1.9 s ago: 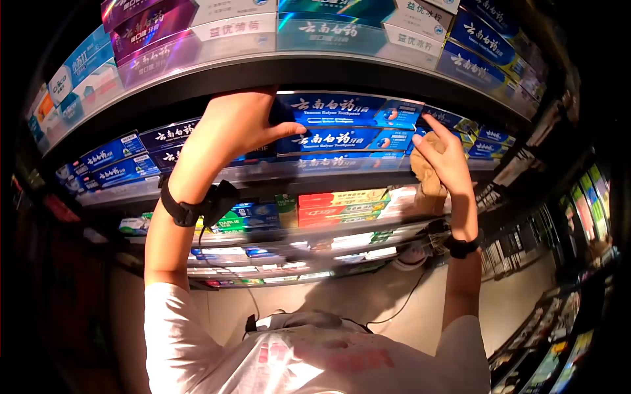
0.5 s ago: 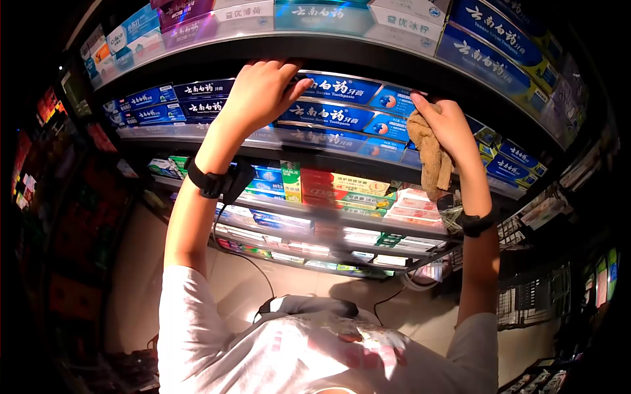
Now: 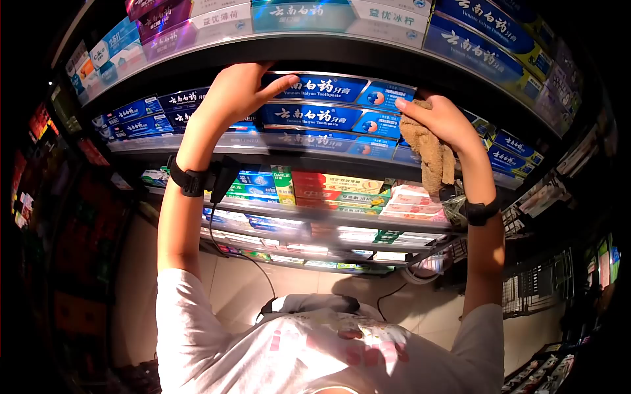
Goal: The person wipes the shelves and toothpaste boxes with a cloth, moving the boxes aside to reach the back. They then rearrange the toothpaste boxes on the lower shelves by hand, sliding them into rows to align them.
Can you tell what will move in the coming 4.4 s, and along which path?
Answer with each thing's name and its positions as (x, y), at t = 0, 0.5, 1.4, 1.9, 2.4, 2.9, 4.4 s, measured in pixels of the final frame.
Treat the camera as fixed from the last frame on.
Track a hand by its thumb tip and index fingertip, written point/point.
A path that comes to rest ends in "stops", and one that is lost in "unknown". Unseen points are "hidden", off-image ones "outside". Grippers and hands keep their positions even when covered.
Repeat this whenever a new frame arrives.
brown cloth: (428, 148) (441, 151) (499, 178) (486, 182) (461, 173) (467, 187) (484, 188)
blue and yellow Yunnan Baiyao toothpaste box: (469, 118) (469, 118) (455, 121) (458, 124) (461, 125) (461, 128) (456, 128)
left hand: (295, 79)/(278, 63) (274, 80)/(257, 67) (465, 112)/(457, 92) (468, 119)/(460, 103) (477, 124)/(465, 112) (470, 132)/(462, 106) (459, 142)/(458, 104)
right hand: (395, 103)/(409, 113) (413, 109)/(422, 109) (495, 162)/(492, 141) (479, 168)/(478, 153) (457, 163)/(455, 145) (457, 162)/(457, 152) (477, 164)/(474, 153)

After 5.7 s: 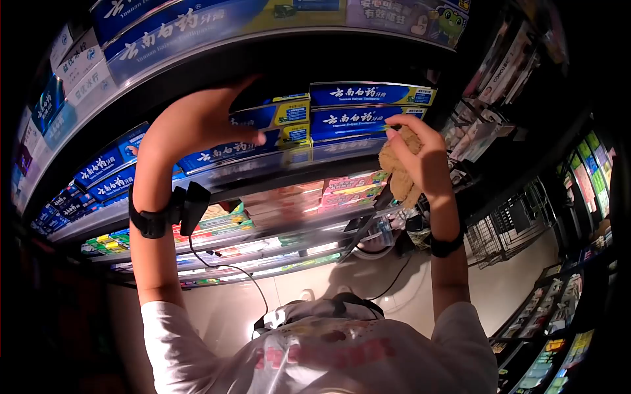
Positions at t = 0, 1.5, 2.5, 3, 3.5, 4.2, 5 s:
brown cloth: (401, 167) (408, 196) (385, 199) (318, 254) (285, 290) (157, 318) (137, 307)
blue and yellow Yunnan Baiyao toothpaste box: (251, 117) (234, 124) (234, 124) (234, 124) (234, 124) hidden hidden
left hand: (255, 139)/(259, 75) (286, 169)/(278, 130) (319, 186)/(313, 149) (328, 255)/(308, 236) (278, 288)/(272, 280) (151, 314)/(150, 309) (137, 305)/(135, 296)
right hand: (388, 131)/(389, 120) (394, 173)/(395, 155) (373, 170)/(378, 135) (304, 241)/(299, 226) (289, 280)/(284, 273) (152, 313)/(149, 305) (144, 302)/(144, 299)

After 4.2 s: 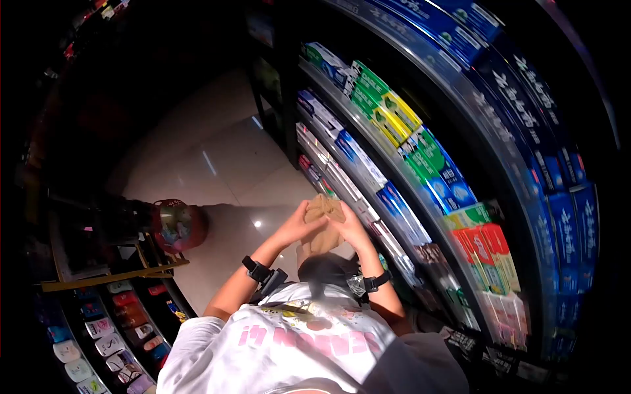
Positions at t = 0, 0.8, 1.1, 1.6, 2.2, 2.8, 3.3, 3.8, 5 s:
brown cloth: (321, 223) (275, 152) (285, 148) (303, 120) (308, 122) (314, 126) (331, 160) (338, 173) (344, 158)
navy and white Crest toothpaste box: hidden (326, 100) (326, 100) (345, 105) (334, 103) (339, 107) (345, 120) stops
bright blue Crest toothpaste box: hidden (368, 162) (368, 162) (368, 162) (368, 162) (368, 162) (366, 153) (363, 155) (368, 146)
left hand: (325, 215)/(321, 202) (277, 150)/(286, 140) (289, 150)/(295, 134) (302, 128)/(304, 102) (309, 128)/(307, 103) (314, 135)/(310, 107) (332, 164)/(339, 140) (338, 177)/(337, 150) (346, 153)/(330, 137)
right hand: (326, 215)/(329, 200) (289, 159)/(291, 155) (308, 138)/(311, 128) (350, 120)/(360, 107) (335, 116)/(351, 108) (333, 125)/(358, 114) (348, 154)/(368, 148) (362, 132)/(377, 132) (366, 138)/(375, 141)

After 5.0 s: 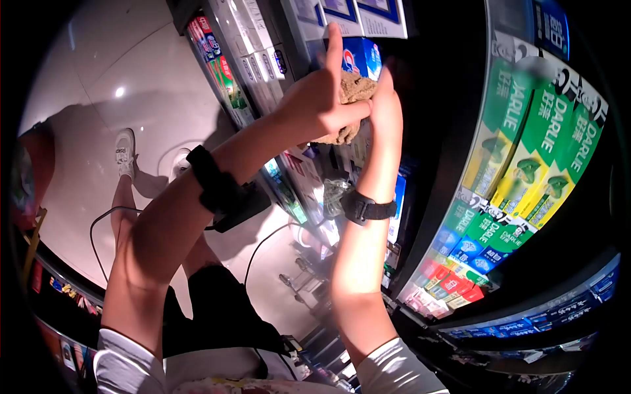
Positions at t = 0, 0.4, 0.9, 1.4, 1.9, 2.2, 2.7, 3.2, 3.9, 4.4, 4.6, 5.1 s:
brown cloth: (350, 103) (316, 146) (365, 206) (356, 208) (349, 221) (353, 204) (366, 203) (356, 209) (341, 221) (336, 260) (349, 268) (352, 266)
blue and silver Crest toothpaste box: (397, 205) (397, 205) (397, 205) (389, 202) (389, 206) (390, 193) (392, 190) (393, 186) (389, 174) (390, 198) stops
left hand: (368, 102)/(327, 30) (325, 148)/(312, 82) (368, 213)/(388, 164) (368, 217)/(383, 174) (361, 229)/(371, 180) (372, 200)/(390, 162) (359, 210)/(383, 172) (351, 212)/(378, 183) (340, 223)/(357, 192) (334, 262)/(355, 242) (346, 272)/(364, 251) (349, 267)/(363, 250)
right hand: (379, 61)/(378, 65) (374, 92)/(386, 76) (379, 231)/(409, 226) (374, 235)/(400, 227) (371, 249)/(402, 238) (396, 222)/(406, 208) (393, 216)/(418, 204) (385, 212)/(418, 195) (376, 219)/(408, 201) (366, 267)/(393, 260) (376, 271)/(398, 269) (388, 261)/(394, 254)

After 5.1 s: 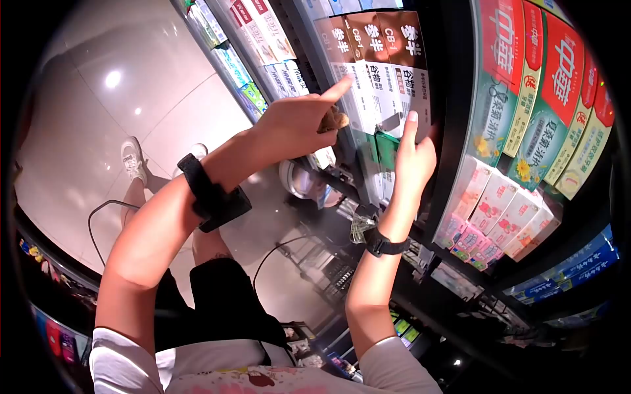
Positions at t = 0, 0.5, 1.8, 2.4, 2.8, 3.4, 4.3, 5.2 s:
brown cloth: (332, 120) (337, 112) (352, 57) (353, 55) (349, 59) (355, 59) (350, 60) (349, 127)
brown and white toothpaste box: (408, 74) (408, 68) (410, 83) (410, 78) (407, 79) (407, 82) (411, 86) (399, 72)
left hand: (327, 125)/(347, 73) (334, 123)/(349, 69) (370, 68)/(349, 13) (362, 63)/(354, 18) (358, 70)/(357, 28) (373, 65)/(363, 20) (362, 71)/(348, 17) (354, 136)/(356, 99)
right hand: (411, 112)/(420, 117) (394, 100)/(415, 108) (359, 134)/(384, 134) (365, 132)/(387, 131) (364, 137)/(385, 134) (376, 129)/(384, 121) (376, 133)/(374, 125) (358, 153)/(378, 141)

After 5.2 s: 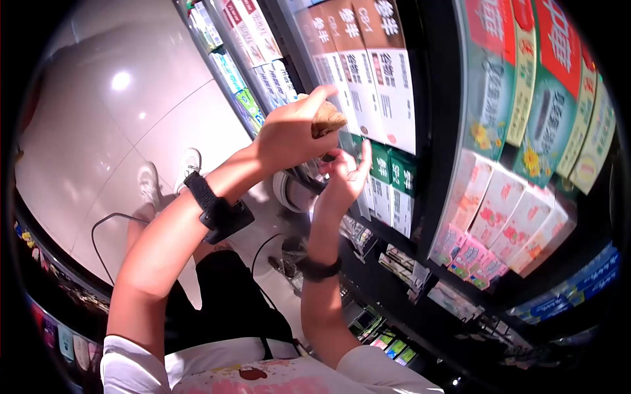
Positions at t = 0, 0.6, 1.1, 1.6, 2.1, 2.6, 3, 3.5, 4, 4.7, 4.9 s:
brown cloth: (326, 120) (355, 193) (358, 175) (366, 184) (366, 181) (376, 192) (348, 197) (353, 197) (353, 190) (378, 141) (359, 134)
green and white SP-2 toothpaste box: (402, 192) (402, 192) (400, 187) (401, 185) (403, 184) (403, 184) (404, 168) (404, 168) (404, 166) (395, 169) (388, 166)
left hand: (332, 130)/(334, 90) (357, 202)/(366, 156) (366, 182)/(366, 139) (370, 193)/(361, 144) (372, 188)/(366, 142) (379, 200)/(379, 155) (357, 202)/(354, 165) (357, 206)/(357, 167) (356, 198)/(357, 155) (383, 149)/(376, 82) (367, 144)/(348, 69)
right hand: (340, 152)/(365, 141) (371, 230)/(387, 223) (378, 220)/(389, 206) (377, 216)/(387, 204) (398, 223)/(398, 211) (408, 232)/(407, 212) (413, 227)/(407, 203) (408, 217)/(402, 194) (413, 202)/(406, 180) (407, 195)/(400, 176) (402, 195)/(395, 178)

